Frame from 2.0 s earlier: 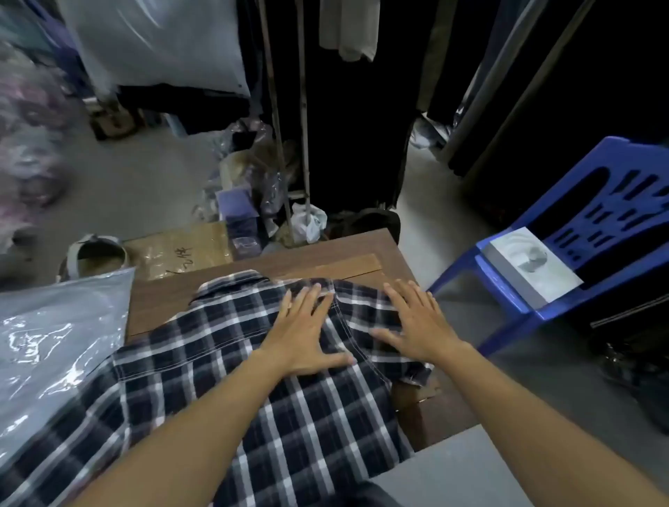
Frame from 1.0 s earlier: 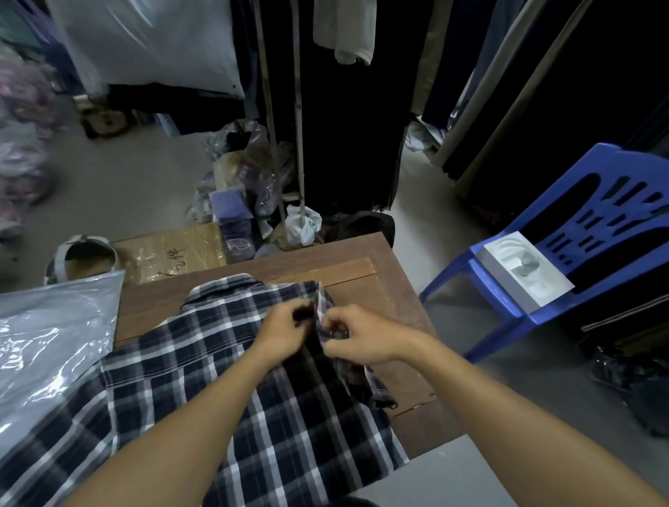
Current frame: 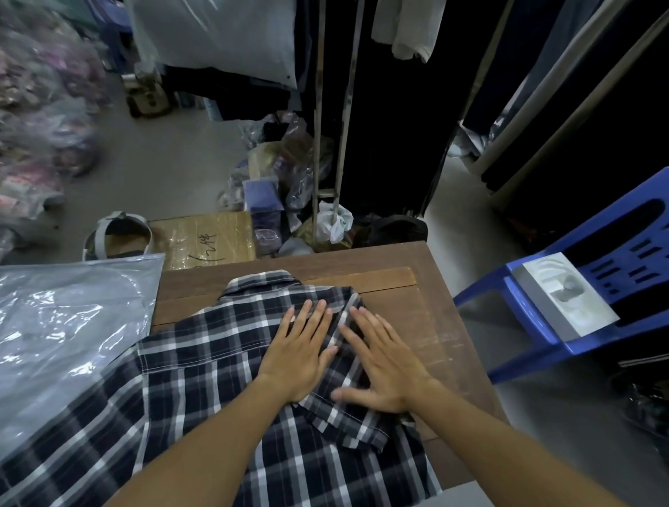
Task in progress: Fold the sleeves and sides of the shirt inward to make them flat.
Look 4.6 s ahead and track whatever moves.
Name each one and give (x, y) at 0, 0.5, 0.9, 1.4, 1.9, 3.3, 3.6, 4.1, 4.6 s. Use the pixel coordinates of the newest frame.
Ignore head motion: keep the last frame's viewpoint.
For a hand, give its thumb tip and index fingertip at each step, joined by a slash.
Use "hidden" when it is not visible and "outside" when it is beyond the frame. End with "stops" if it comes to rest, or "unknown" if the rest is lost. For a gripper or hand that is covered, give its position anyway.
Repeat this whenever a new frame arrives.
dark plaid short-sleeved shirt: (267, 434) (260, 437) (265, 415) (284, 386) (264, 405) (291, 402) (280, 394) (297, 371) (288, 330)
left hand: (334, 344)/(325, 311) (333, 344)/(328, 308) (175, 324)/(167, 324) (197, 284)/(198, 288) (135, 331)/(114, 341) (245, 371)/(207, 314) (233, 344)/(207, 309) (194, 316)/(182, 306) (170, 223)/(161, 216)
right hand: (331, 391)/(342, 318) (330, 403)/(340, 334) (359, 317)/(363, 307) (384, 283)/(381, 278) (193, 398)/(200, 312) (243, 384)/(244, 343) (254, 340)/(257, 312) (382, 294)/(385, 283) (368, 212)/(367, 208)

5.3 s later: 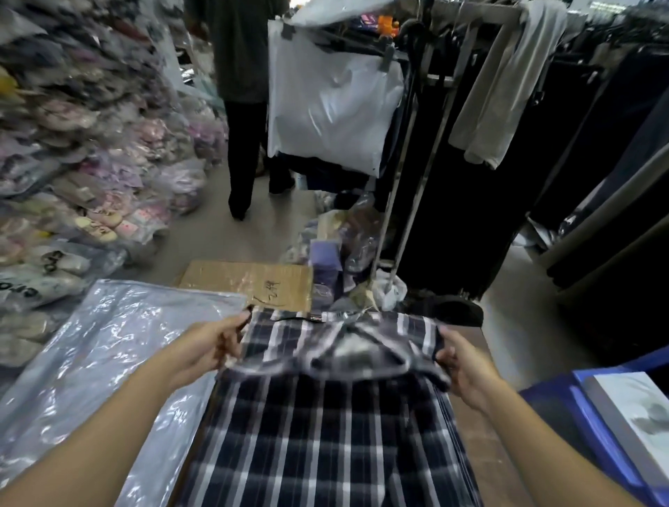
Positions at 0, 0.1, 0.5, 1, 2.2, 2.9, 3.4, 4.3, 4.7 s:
dark plaid short-sleeved shirt: (334, 408) (335, 419) (335, 440) (330, 462) (324, 451) (328, 434) (351, 423) stops
left hand: (249, 317)/(233, 341) (254, 354)/(231, 370) (275, 362)/(271, 367) (254, 404)/(253, 404) (245, 344)/(234, 353) (341, 463)/(341, 358) (371, 355)/(358, 318) (363, 435)/(351, 349) (362, 454)/(357, 356)
right hand: (433, 330)/(438, 358) (427, 360)/(431, 380) (419, 389)/(417, 384) (415, 431)/(412, 429) (421, 356)/(424, 366) (407, 389)/(418, 387) (420, 355)/(432, 328) (439, 377)/(453, 363) (432, 388)/(429, 380)

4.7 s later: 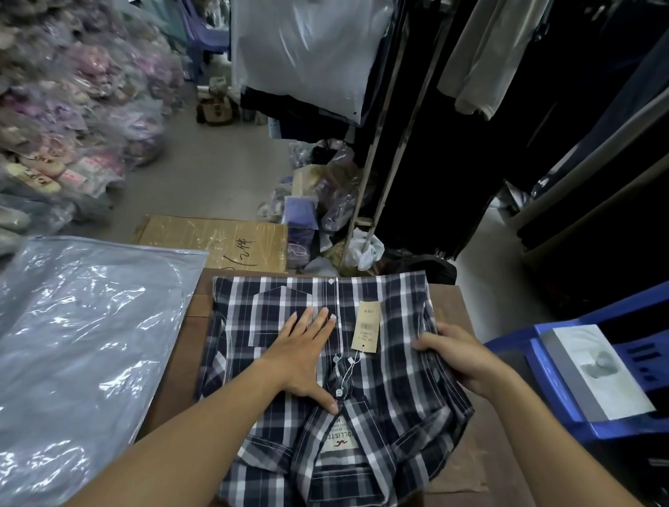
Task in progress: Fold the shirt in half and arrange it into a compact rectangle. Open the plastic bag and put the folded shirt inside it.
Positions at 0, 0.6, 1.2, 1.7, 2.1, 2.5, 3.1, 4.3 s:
dark plaid short-sleeved shirt: (332, 382) (271, 390) (255, 384) (256, 374) (253, 384) (258, 389) (323, 373) (375, 358)
clear plastic zip bag: (84, 355) (84, 355) (84, 355) (84, 355) (84, 355) (84, 355) (84, 355) (43, 374)
left hand: (339, 412)/(334, 315) (247, 295)/(270, 315) (231, 318)/(213, 320) (260, 317)/(255, 282) (262, 318)/(255, 284) (251, 281)/(250, 272) (243, 315)/(235, 322) (194, 301)/(185, 299)
right hand: (412, 346)/(408, 338) (239, 348)/(250, 338) (282, 333)/(292, 305) (269, 311)/(285, 281) (258, 408)/(277, 355) (311, 402)/(325, 376) (376, 345)/(375, 342) (294, 309)/(289, 308)

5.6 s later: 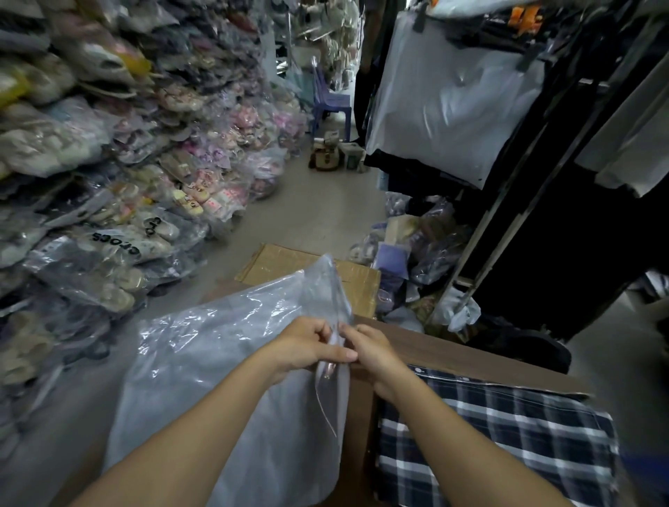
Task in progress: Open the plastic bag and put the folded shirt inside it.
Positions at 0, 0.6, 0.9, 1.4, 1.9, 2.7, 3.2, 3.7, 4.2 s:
dark plaid short-sleeved shirt: (493, 444) (493, 444) (493, 444) (493, 444) (497, 447) (445, 423) (435, 428) (379, 412) (371, 411)
clear plastic zip bag: (230, 387) (263, 355) (256, 369) (249, 361) (251, 367) (250, 379) (242, 383) (271, 381) (275, 384)
left hand: (356, 353)/(327, 344) (293, 279)/(288, 288) (338, 340)/(331, 344) (325, 339)/(342, 325) (330, 376)/(343, 354) (334, 384)/(353, 335) (347, 394)/(357, 345) (368, 406)/(381, 353) (378, 411)/(391, 354)
right hand: (335, 324)/(335, 340) (369, 359)/(377, 362) (316, 398)/(326, 358) (322, 440)/(328, 366) (397, 428)/(372, 408) (355, 377)/(343, 353) (412, 360)/(409, 340) (387, 356)/(391, 348) (456, 401)/(470, 389)

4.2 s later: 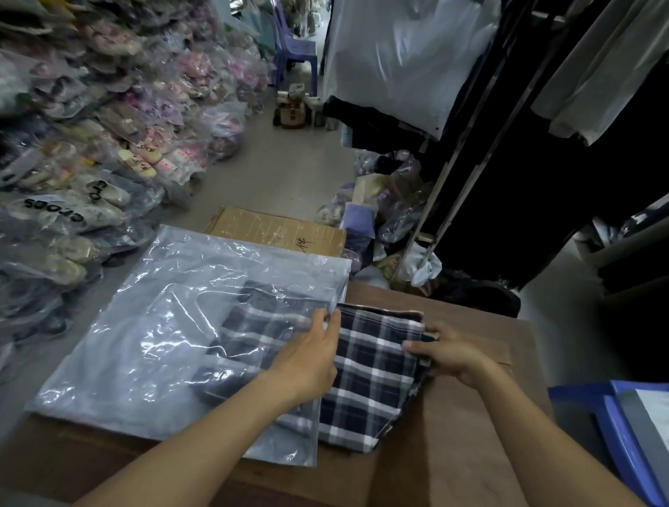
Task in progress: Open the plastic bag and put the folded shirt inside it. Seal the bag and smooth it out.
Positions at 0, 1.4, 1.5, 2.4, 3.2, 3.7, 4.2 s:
dark plaid short-sleeved shirt: (319, 361) (236, 351) (236, 351) (267, 343) (269, 347) (306, 344) (306, 344)
clear plastic zip bag: (209, 340) (249, 344) (251, 344) (281, 337) (283, 349) (323, 344) (323, 344)
left hand: (324, 360)/(338, 306) (378, 260)/(385, 248) (381, 264)/(382, 267) (387, 230)/(389, 240) (330, 276)/(319, 267) (297, 373)/(298, 295) (344, 371)/(337, 296)
right hand: (401, 346)/(417, 334) (382, 274)/(371, 289) (385, 273)/(377, 290) (387, 386)/(388, 400) (351, 336)/(365, 346) (343, 350)/(372, 304) (384, 351)/(409, 306)

